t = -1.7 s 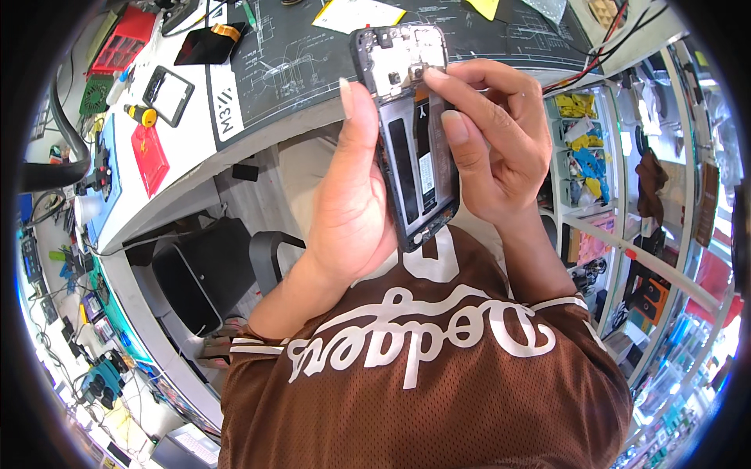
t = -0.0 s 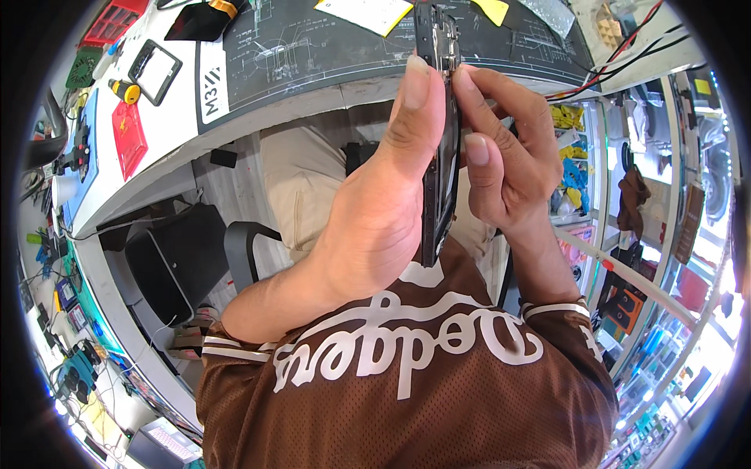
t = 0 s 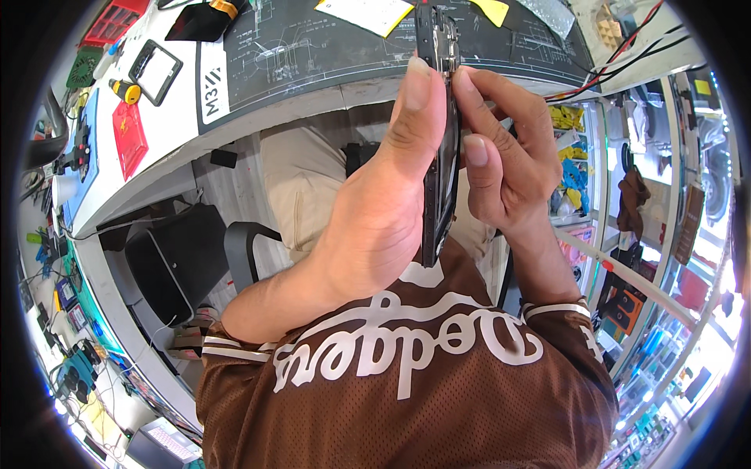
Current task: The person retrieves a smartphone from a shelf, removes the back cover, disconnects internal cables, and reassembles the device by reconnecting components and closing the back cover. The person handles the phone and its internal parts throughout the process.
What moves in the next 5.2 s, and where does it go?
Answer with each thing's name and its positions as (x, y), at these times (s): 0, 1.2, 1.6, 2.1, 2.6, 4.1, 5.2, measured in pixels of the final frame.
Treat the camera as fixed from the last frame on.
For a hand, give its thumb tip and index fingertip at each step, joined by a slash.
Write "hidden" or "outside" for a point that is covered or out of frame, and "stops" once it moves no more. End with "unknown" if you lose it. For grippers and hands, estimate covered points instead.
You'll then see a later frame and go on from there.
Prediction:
opened black smartphone: (440, 135) (440, 114) (438, 115) (435, 115) (436, 116) (428, 119) (398, 111)
left hand: (372, 74)/(462, 78) (377, 56)/(453, 58) (374, 55)/(454, 53) (383, 57)/(473, 56) (377, 59)/(464, 54) (369, 59)/(458, 66) (315, 72)/(439, 65)
right hand: (463, 134)/(453, 82) (452, 117)/(456, 62) (445, 119)/(456, 62) (440, 127)/(459, 63) (444, 124)/(456, 64) (459, 110)/(450, 70) (441, 99)/(421, 63)

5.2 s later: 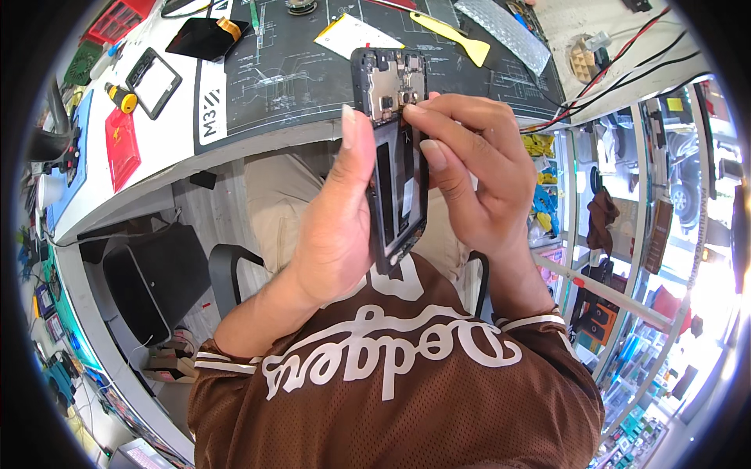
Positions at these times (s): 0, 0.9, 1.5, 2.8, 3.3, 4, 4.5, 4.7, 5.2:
opened black smartphone: (398, 158) (396, 161) (413, 163) (364, 140) (375, 144) (379, 132) (382, 126) (388, 128) (390, 127)
left hand: (331, 118)/(433, 116) (298, 126)/(423, 105) (308, 153)/(434, 112) (289, 76)/(404, 64) (301, 78)/(417, 71) (310, 68)/(408, 63) (310, 61)/(423, 54) (312, 57)/(435, 58) (319, 58)/(427, 51)
right hand: (433, 147)/(418, 114) (450, 156)/(433, 124) (459, 175)/(446, 149) (437, 235)/(430, 201) (418, 238)/(423, 212) (431, 235)/(426, 183) (438, 233)/(438, 186) (432, 229)/(439, 203) (437, 231)/(446, 198)

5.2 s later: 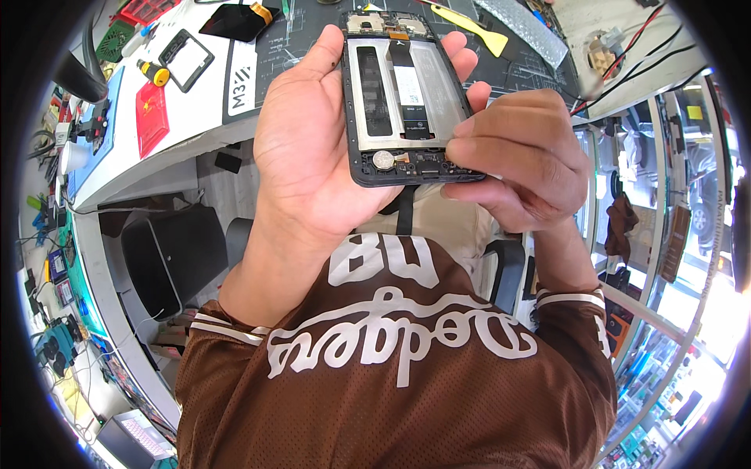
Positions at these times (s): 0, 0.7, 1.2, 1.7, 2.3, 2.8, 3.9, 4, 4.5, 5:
opened black smartphone: (405, 96) (372, 60) (360, 55) (360, 62) (358, 68) (339, 75) (333, 75) (340, 74) (368, 77) (379, 59)
left hand: (342, 32)/(440, 31) (270, 8)/outside (246, 33)/outside (253, 38)/outside (258, 42)/(395, 2) (249, 63)/(370, 12) (245, 61)/(382, 16) (254, 54)/(389, 20) (276, 40)/(411, 37) (284, 40)/(423, 20)
right hand: (447, 192)/(452, 151) (431, 185)/(407, 126) (423, 116)/(396, 64) (419, 92)/(394, 44) (418, 84)/(392, 37) (399, 99)/(371, 54) (389, 84)/(367, 29) (393, 80)/(370, 30) (408, 86)/(381, 34) (443, 79)/(414, 44)

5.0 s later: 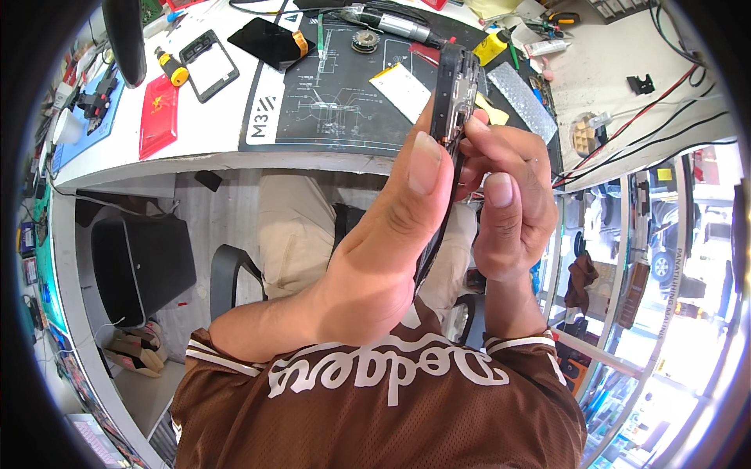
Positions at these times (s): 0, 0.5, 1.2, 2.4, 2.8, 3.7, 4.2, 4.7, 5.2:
opened black smartphone: (449, 158) (458, 150) (433, 168) (449, 160) (446, 160) (425, 157) (428, 158) (434, 157) (438, 157)
left hand: (401, 129)/(475, 120) (417, 135)/(477, 120) (383, 115)/(474, 129) (393, 109)/(477, 122) (385, 115)/(471, 127) (358, 108)/(464, 115) (363, 121)/(457, 121) (375, 112)/(462, 114) (381, 115)/(461, 113)
right hand: (485, 180)/(464, 140) (486, 176)/(470, 138) (467, 176)/(460, 132) (487, 154)/(502, 139) (469, 144)/(479, 120) (469, 160)/(492, 113) (447, 150)/(458, 118) (451, 154)/(461, 124) (451, 160)/(459, 123)

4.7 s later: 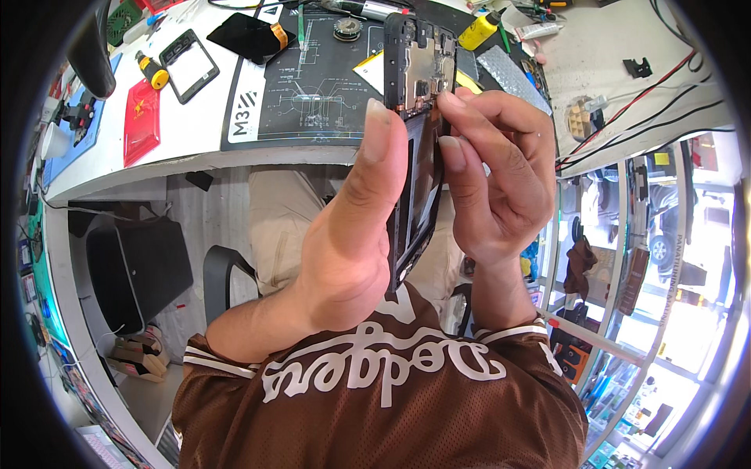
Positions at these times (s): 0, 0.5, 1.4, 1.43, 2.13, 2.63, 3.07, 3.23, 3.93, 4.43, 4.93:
opened black smartphone: (419, 147) (423, 146) (424, 158) (423, 157) (400, 163) (387, 170) (394, 196) (389, 195) (391, 204) (392, 217) (410, 181)
left hand: (348, 101)/(449, 98) (352, 104)/(448, 97) (383, 135)/(454, 123) (376, 132)/(455, 123) (324, 134)/(431, 110) (285, 148)/(410, 127) (295, 151)/(420, 142) (292, 143)/(419, 142) (292, 175)/(405, 164) (325, 194)/(393, 157) (403, 210)/(403, 163)
right hand: (439, 142)/(448, 109) (439, 149)/(446, 108) (434, 172)/(436, 133) (436, 171)/(436, 132) (447, 166)/(435, 130) (441, 171)/(431, 140) (426, 148)/(444, 65) (430, 153)/(434, 76) (405, 197)/(391, 155) (404, 207)/(387, 173) (433, 157)/(417, 141)

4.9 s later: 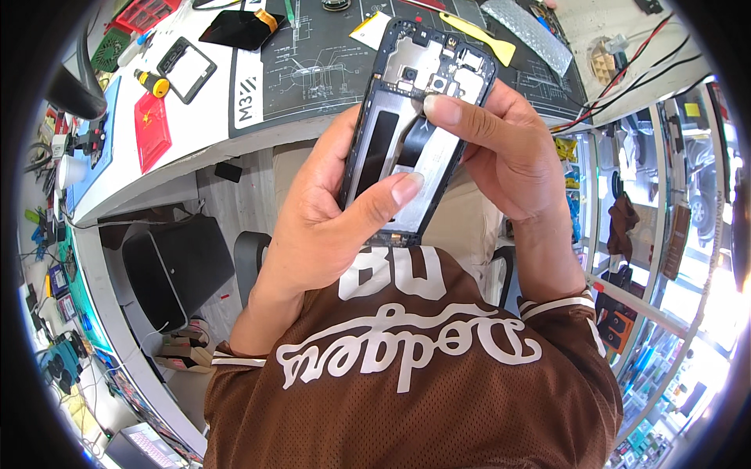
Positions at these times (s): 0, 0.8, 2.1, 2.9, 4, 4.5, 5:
opened black smartphone: (415, 132) (428, 136) (352, 151) (321, 147) (287, 97) (317, 85) (345, 81)
white battery with yellow edges: (371, 30) (371, 30) (371, 30) (371, 30) (391, 38) (388, 47) (350, 85)
left hand: (410, 163)/(408, 116) (436, 139)/(435, 123) (357, 157)/(348, 132) (321, 134)/(322, 107) (260, 83)/(269, 68) (267, 77)/(301, 53) (268, 75)/(333, 44)
right hand: (435, 102)/(418, 90) (460, 117)/(441, 91) (364, 151)/(352, 122) (380, 116)/(368, 78) (401, 59)/(418, 18) (428, 47)/(414, 37) (395, 86)/(384, 65)

